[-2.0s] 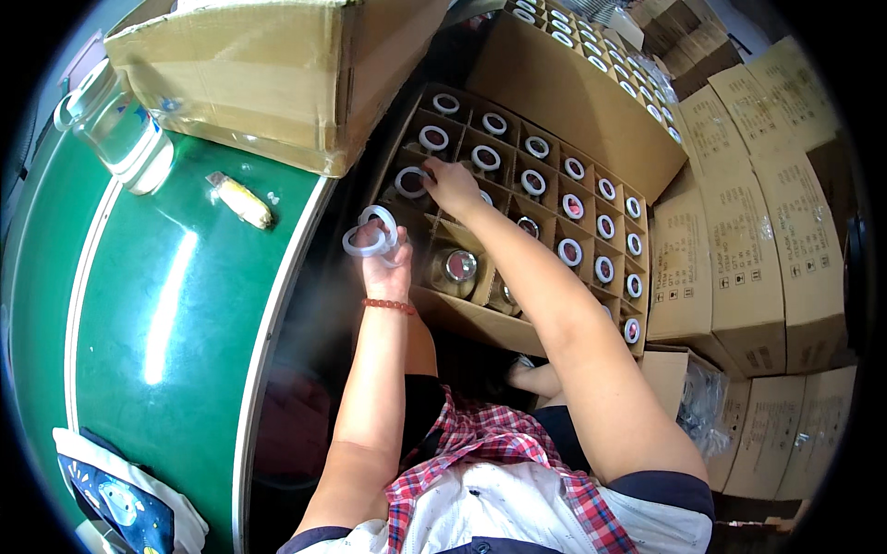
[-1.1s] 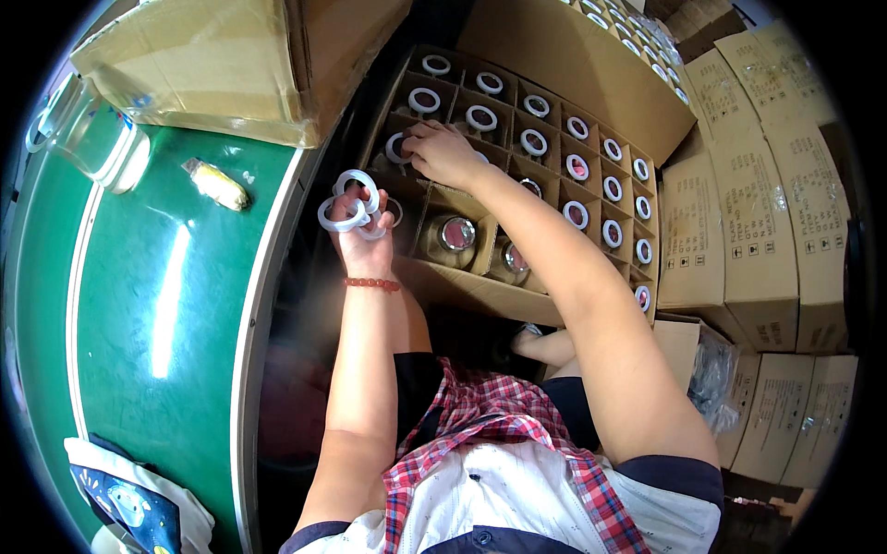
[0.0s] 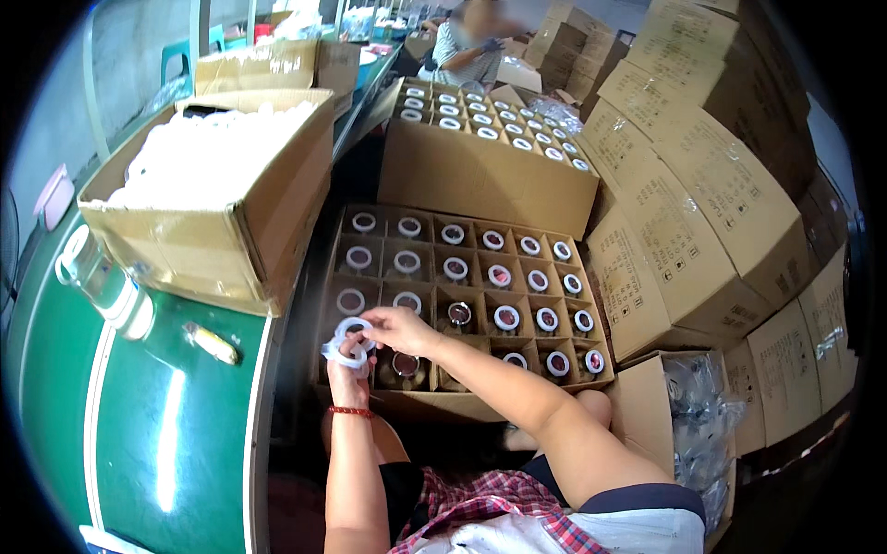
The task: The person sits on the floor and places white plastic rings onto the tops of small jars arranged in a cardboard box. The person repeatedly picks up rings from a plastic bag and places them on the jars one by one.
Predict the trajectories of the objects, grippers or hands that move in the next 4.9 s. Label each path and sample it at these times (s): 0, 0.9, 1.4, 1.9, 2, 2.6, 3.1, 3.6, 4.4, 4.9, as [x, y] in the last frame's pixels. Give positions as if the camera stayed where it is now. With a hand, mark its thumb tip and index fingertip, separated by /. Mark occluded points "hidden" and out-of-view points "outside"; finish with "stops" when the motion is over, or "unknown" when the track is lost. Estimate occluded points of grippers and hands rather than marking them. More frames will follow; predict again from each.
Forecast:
bunch of white plastic rings: [346, 348] [383, 355] [394, 354] [380, 356] [380, 356] [320, 390] [292, 427] [305, 418] [329, 369] [331, 355]
white plastic ring: [355, 332] [432, 340] [490, 300] [458, 314] stops
white plastic ring: hidden hidden hidden hidden hidden [381, 340] [345, 355] [344, 352] [348, 353] hidden
left hand: [354, 333]/[356, 329] [386, 344]/[389, 347] [399, 348]/[398, 343] [384, 346]/[383, 338] [385, 347]/[384, 337] [328, 373]/[326, 364] [295, 411]/[304, 413] [308, 402]/[317, 404] [339, 362]/[330, 364] [333, 361]/[321, 360]
right hand: [365, 330]/[358, 318] [453, 338]/[448, 336] [495, 308]/[497, 303] [472, 326]/[469, 321] [474, 323]/[470, 318] [392, 349]/[386, 346] [364, 364]/[358, 357] [358, 365]/[352, 358] stops

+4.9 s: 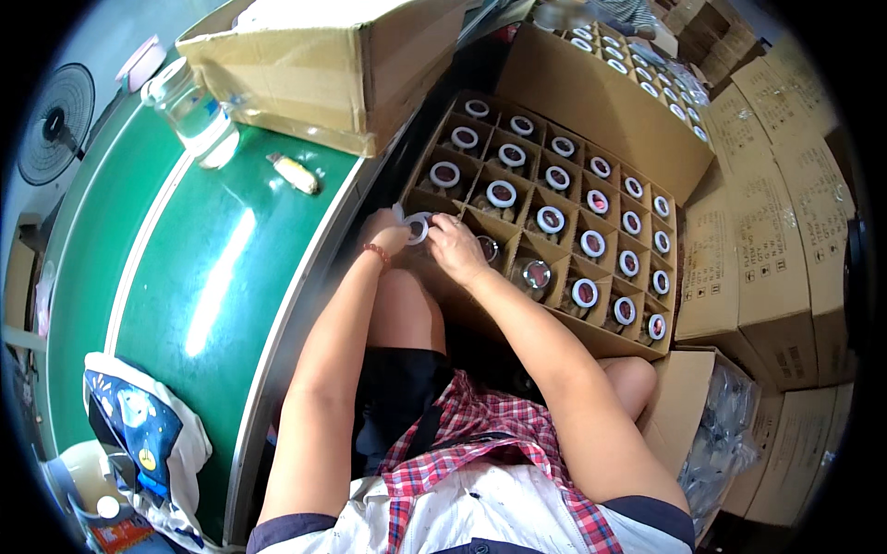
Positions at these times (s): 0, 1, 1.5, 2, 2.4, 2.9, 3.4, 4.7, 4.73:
bunch of white plastic rings: [407, 223] [412, 224] [393, 227] [409, 241] [399, 251] [427, 259] [468, 239] [450, 234] [449, 232]
white plastic ring: hidden hidden hidden [428, 246] [492, 219] [484, 249] [481, 248] [475, 249] [473, 248]
left hand: [408, 229]/[396, 226] [409, 225]/[403, 223] [393, 221]/[382, 217] [421, 231]/[418, 231] [423, 239]/[423, 238] [452, 260]/[448, 256] [472, 248]/[470, 234] [455, 242]/[449, 233] [452, 240]/[446, 232]
right hand: [433, 243]/[429, 236] [425, 240]/[424, 235] [426, 245]/[421, 232] [463, 240]/[455, 236] [487, 237]/[487, 231] [497, 271]/[487, 262] [498, 269]/[493, 259] [488, 269]/[481, 258] [486, 267]/[480, 257]

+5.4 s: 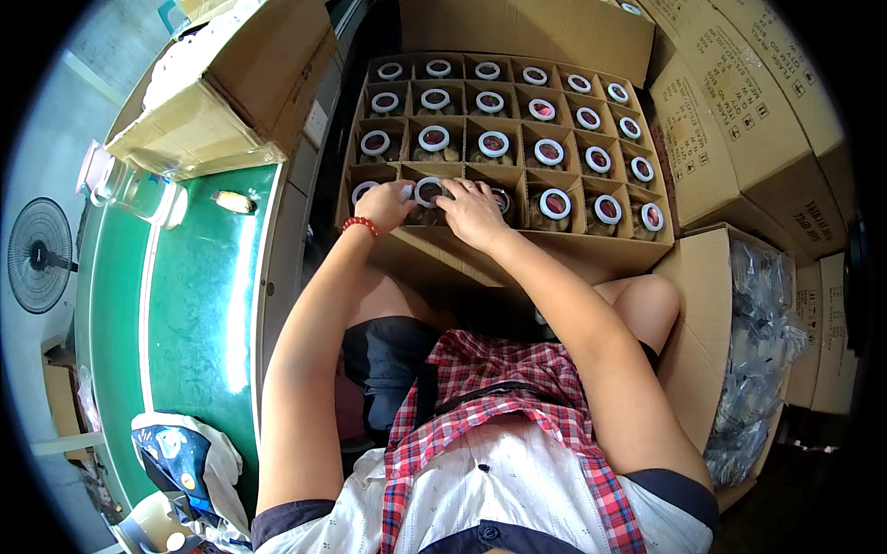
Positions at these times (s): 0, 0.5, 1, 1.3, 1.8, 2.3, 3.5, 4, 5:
bunch of white plastic rings: [406, 193] [408, 190] [429, 217] [446, 243] [415, 243] hidden [207, 23] hidden hidden
white plastic ring: hidden hidden hidden [449, 244] [474, 222] [495, 202] [494, 201] [486, 201] [486, 201]
left hand: [415, 203]/[412, 187] [415, 195]/[416, 181] [437, 231]/[423, 193] [460, 258]/[440, 217] [435, 241]/[434, 227] [411, 190]/[404, 193] outside/[203, 6] [155, 37]/[171, 47] [160, 465]/[171, 486]
right hand: [450, 212]/[439, 202] [448, 222]/[437, 212] [449, 221]/[448, 201] [459, 250]/[452, 229] [499, 222]/[490, 215] [508, 222]/[503, 213] [500, 213]/[488, 195] [412, 222]/[408, 195] [618, 247]/[624, 232]

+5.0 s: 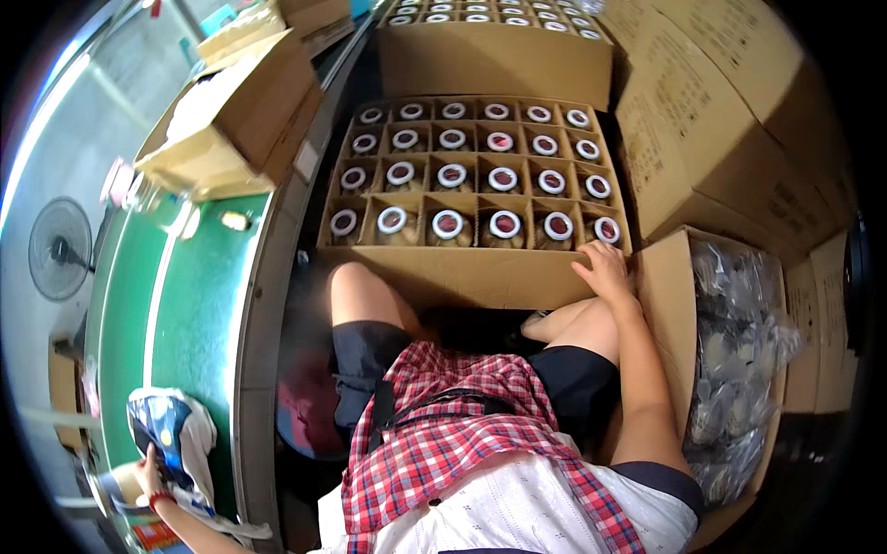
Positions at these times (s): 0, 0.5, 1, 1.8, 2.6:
left hand: [148, 441]/[156, 462] [152, 437]/[146, 457] [174, 290]/[153, 269] [461, 120]/[459, 114] [448, 114]/[449, 109]
right hand: [577, 265]/[583, 251] [575, 272]/[580, 264] [570, 267]/[575, 261] [584, 229]/[588, 226] [578, 237]/[580, 236]

